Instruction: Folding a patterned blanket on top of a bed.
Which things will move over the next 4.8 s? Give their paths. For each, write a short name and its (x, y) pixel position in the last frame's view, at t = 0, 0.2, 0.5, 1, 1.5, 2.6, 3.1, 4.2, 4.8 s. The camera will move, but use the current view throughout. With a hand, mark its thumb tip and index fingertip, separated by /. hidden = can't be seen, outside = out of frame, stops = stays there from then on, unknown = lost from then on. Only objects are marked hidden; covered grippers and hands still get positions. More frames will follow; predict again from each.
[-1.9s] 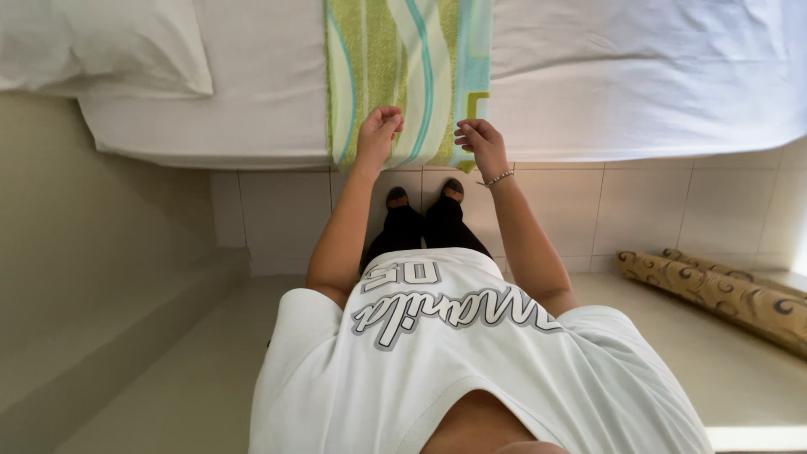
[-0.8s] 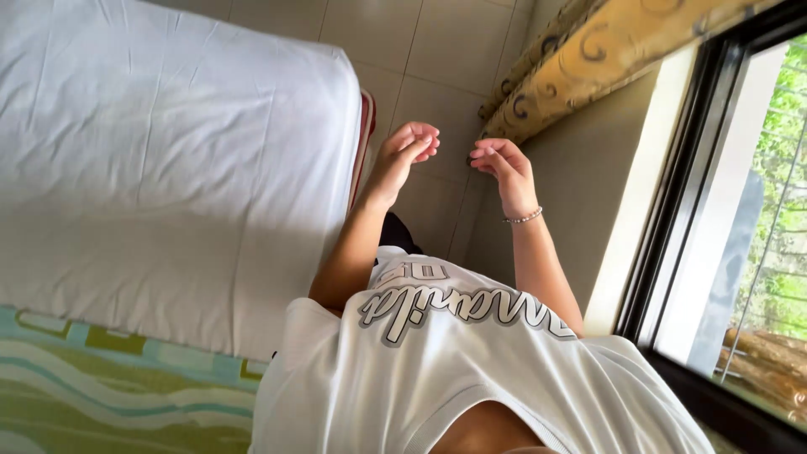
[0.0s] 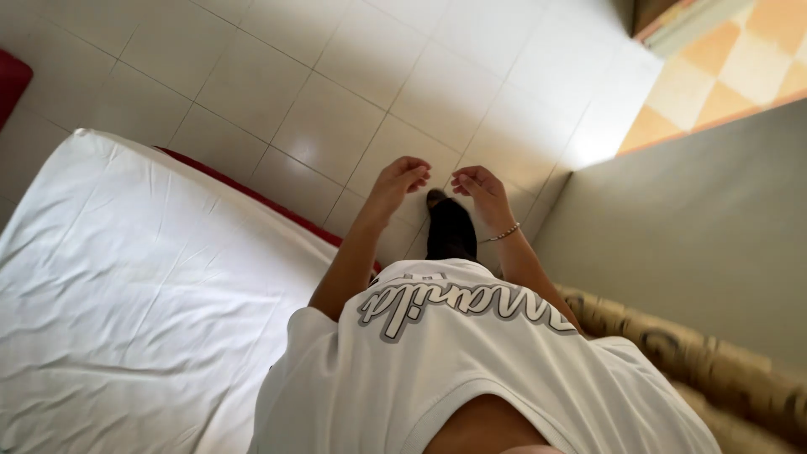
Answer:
green and turquoise wavy-striped blanket: outside outside outside outside outside outside outside outside (34, 436)
left hand: (421, 166)/(427, 165) (386, 93)/(391, 94) (329, 33)/(333, 33) outside outside outside outside outside outside
right hand: (462, 174)/(456, 172) (441, 92)/(435, 93) (361, 12)/(356, 18) outside outside outside outside outside outside

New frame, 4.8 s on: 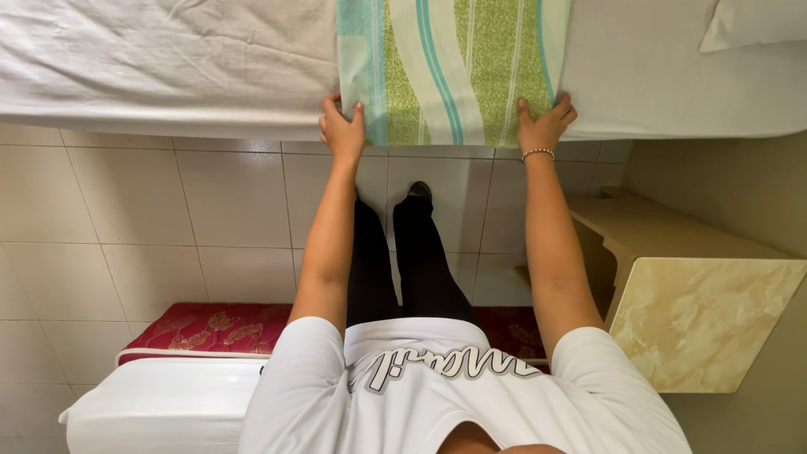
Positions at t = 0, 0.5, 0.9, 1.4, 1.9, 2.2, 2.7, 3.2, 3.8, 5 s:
green and turquoise wavy-striped blanket: (451, 57) (420, 69) (337, 78) (315, 85) (317, 60) outside stops
left hand: (359, 104)/(338, 96) (311, 89)/(314, 97) (214, 74)/(219, 82) (200, 101)/(192, 99) (232, 114)/(216, 84) (240, 117)/(210, 80) (208, 200)/(205, 179) outside outside outside
right hand: (521, 100)/(569, 91) (501, 113)/(507, 107) (407, 138)/(418, 135) (372, 158)/(384, 155) (348, 125)/(370, 102) (348, 124)/(365, 102) (298, 193)/(294, 179) (64, 265)/(64, 259) outside outside

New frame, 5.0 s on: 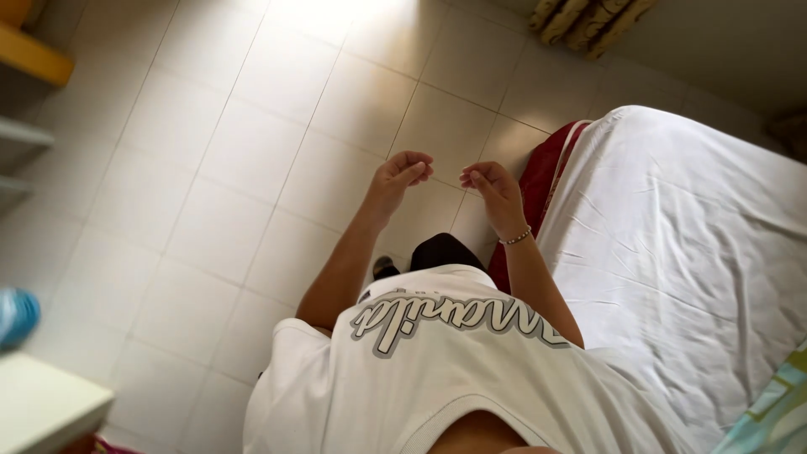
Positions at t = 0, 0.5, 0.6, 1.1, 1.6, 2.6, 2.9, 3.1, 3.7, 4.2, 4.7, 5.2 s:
green and turquoise wavy-striped blanket: (779, 416) (779, 416) (779, 416) (779, 416) (779, 416) (779, 416) (779, 416) (779, 416) (779, 416) (803, 269) outside outside
left hand: (421, 165)/(430, 161) outside outside outside outside outside outside outside outside outside outside outside
right hand: (475, 175)/(468, 173) (581, 31)/(575, 31) (611, 10)/(604, 10) outside outside outside outside outside outside outside outside outside

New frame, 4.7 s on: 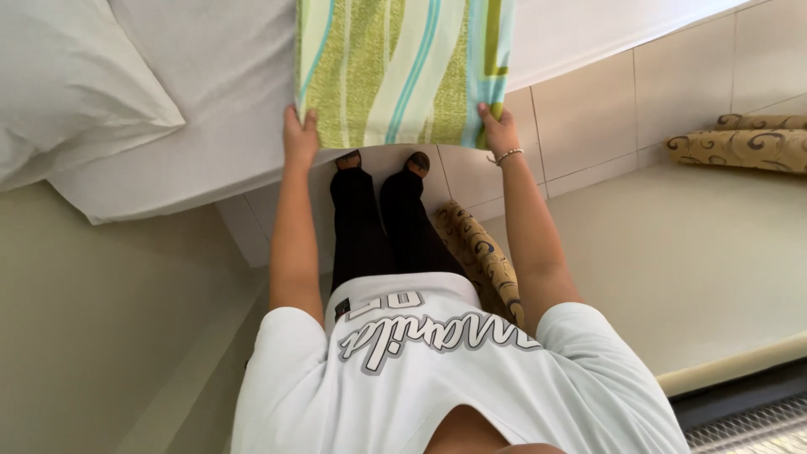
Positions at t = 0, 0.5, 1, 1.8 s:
green and turquoise wavy-striped blanket: (403, 50) (399, 16) outside outside
left hand: (313, 110)/(303, 104) (329, 134)/(301, 107) (369, 75)/(371, 62) (631, 101)/(641, 101)
right hand: (480, 105)/(478, 109) (466, 137)/(474, 130) (463, 83)/(456, 77) (651, 129)/(654, 113)

